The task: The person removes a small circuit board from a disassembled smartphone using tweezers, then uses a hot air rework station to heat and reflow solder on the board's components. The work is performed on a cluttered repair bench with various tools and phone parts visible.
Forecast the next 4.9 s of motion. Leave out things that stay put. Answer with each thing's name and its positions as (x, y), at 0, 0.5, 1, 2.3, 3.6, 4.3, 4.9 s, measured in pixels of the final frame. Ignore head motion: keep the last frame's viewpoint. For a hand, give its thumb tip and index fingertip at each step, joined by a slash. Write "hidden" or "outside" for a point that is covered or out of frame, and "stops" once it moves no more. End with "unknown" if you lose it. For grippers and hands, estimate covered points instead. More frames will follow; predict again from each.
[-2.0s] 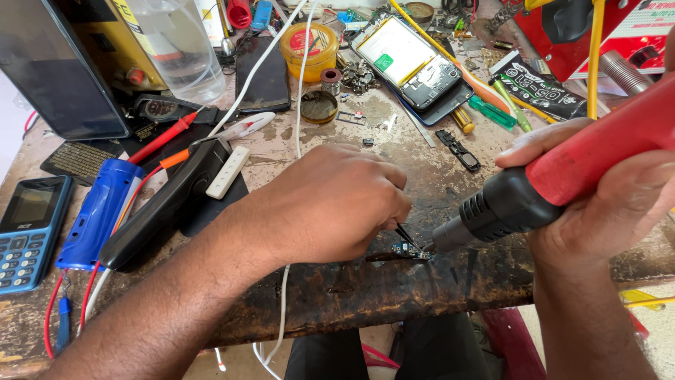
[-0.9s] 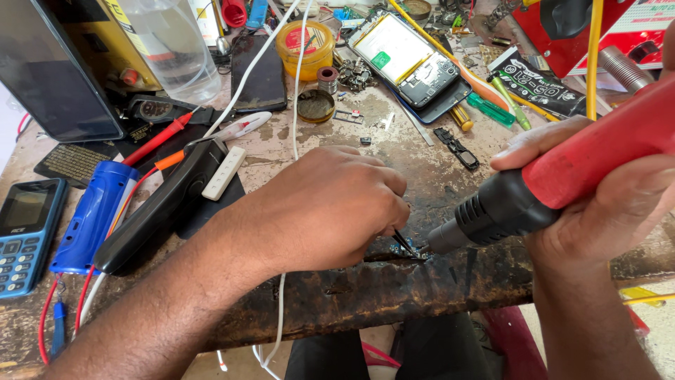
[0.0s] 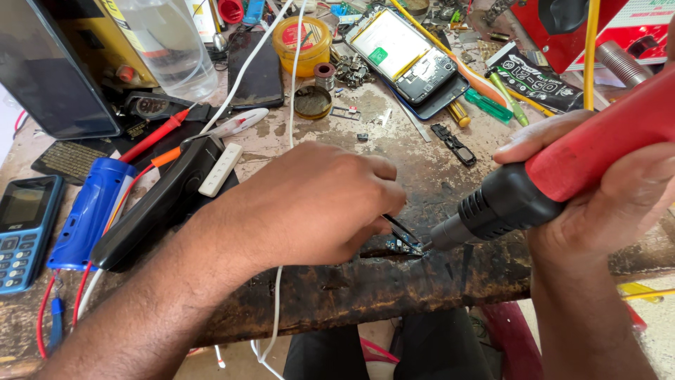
red and black hot air gun: (552, 178) (572, 182) (575, 183) (535, 163) stops
black metal tweezers: (392, 222) (371, 222) (354, 218) (361, 225) (376, 244) stops
small blue circuit board: (405, 247) (405, 247) (405, 247) (416, 253) (421, 246) (427, 246) (427, 249)
left hand: (372, 229)/(371, 216) (355, 239)/(351, 219) (352, 235)/(337, 204) (373, 244)/(370, 216) (387, 254)/(378, 239) (391, 256)/(378, 246) (387, 249)/(375, 240)
right hand: (655, 171)/(573, 133) outside/(589, 139) outside/(588, 150) (630, 148)/(532, 129) (610, 138)/(530, 135) (619, 131)/(533, 141) (618, 144)/(533, 138)

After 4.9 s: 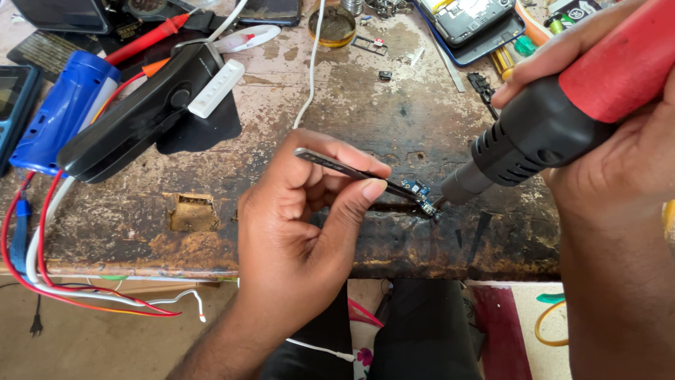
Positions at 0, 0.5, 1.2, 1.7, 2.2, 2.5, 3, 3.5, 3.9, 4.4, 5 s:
black metal tweezers: (356, 175) (366, 180) (365, 181) (361, 181) (366, 199) (367, 203) (370, 217) (375, 219) (376, 225) (354, 209) (357, 203)
left hand: (373, 184)/(360, 170) (385, 187)/(372, 172) (382, 190)/(369, 175) (380, 192)/(363, 178) (382, 211)/(370, 196) (390, 206)/(372, 199) (387, 217)/(374, 209) (389, 220)/(377, 216) (389, 223)/(378, 220) (376, 212)/(356, 201) (376, 207)/(366, 190)
right hand: outside/(573, 72) outside/(563, 76) outside/(564, 78) outside/(561, 83) outside/(565, 71) outside/(567, 77) outside/(566, 74) outside/(569, 68) outside/(567, 72) outside/(565, 90) outside/(585, 74)

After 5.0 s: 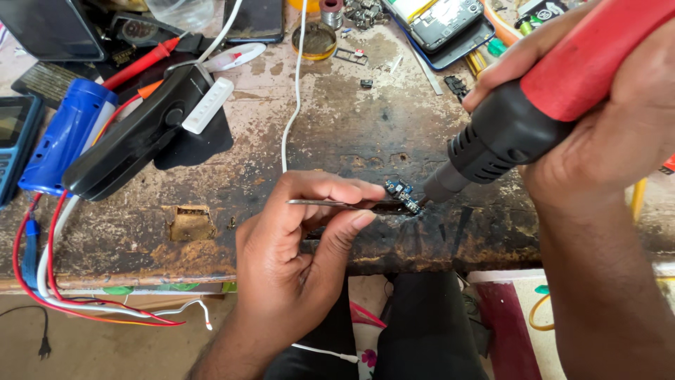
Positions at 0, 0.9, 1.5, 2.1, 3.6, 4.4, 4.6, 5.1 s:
red and black hot air gun: (540, 103) (562, 116) stops
black metal tweezers: (348, 205) (360, 225) (360, 228) (359, 232) (365, 231) stops
left hand: (365, 207)/(355, 192) (371, 227)/(360, 217) (372, 226)/(364, 218) (371, 229)/(368, 219) (378, 232)/(375, 219) stops
right hand: (673, 73)/(550, 72) outside/(580, 64) outside/(562, 87) outside/(562, 85) outside/(570, 87) outside/(562, 84) outside/(562, 84) outside/(568, 80)

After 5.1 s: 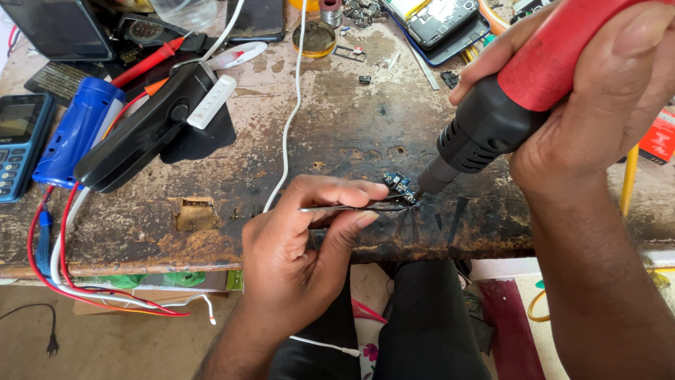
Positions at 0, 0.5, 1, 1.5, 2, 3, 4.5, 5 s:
black metal tweezers: (353, 207) (351, 206) (351, 206) (349, 192) (355, 188) (353, 188) (352, 196) (358, 208)
left hand: (366, 207)/(361, 195) (366, 207)/(359, 196) (364, 206)/(358, 195) (361, 193)/(348, 184) (365, 191)/(355, 182) (364, 190)/(351, 181) (366, 198)/(350, 188) (368, 207)/(361, 197)
right hand: (628, 74)/(531, 64) (625, 73)/(537, 59) (619, 71)/(544, 56) (618, 73)/(551, 53) (612, 70)/(559, 51) (607, 69)/(570, 45) (612, 68)/(561, 52) (611, 67)/(558, 54)

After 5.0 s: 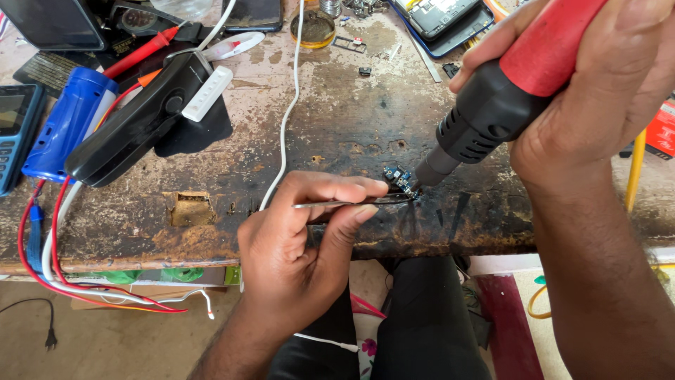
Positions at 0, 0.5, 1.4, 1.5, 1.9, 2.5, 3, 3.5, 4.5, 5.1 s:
right hand: (624, 48)/(565, 37) (629, 46)/(565, 36) (623, 44)/(555, 41) (626, 44)/(554, 41) (630, 42)/(552, 40) (628, 45)/(548, 46) (625, 45)/(543, 47) (619, 48)/(537, 51) (628, 50)/(533, 56) unknown

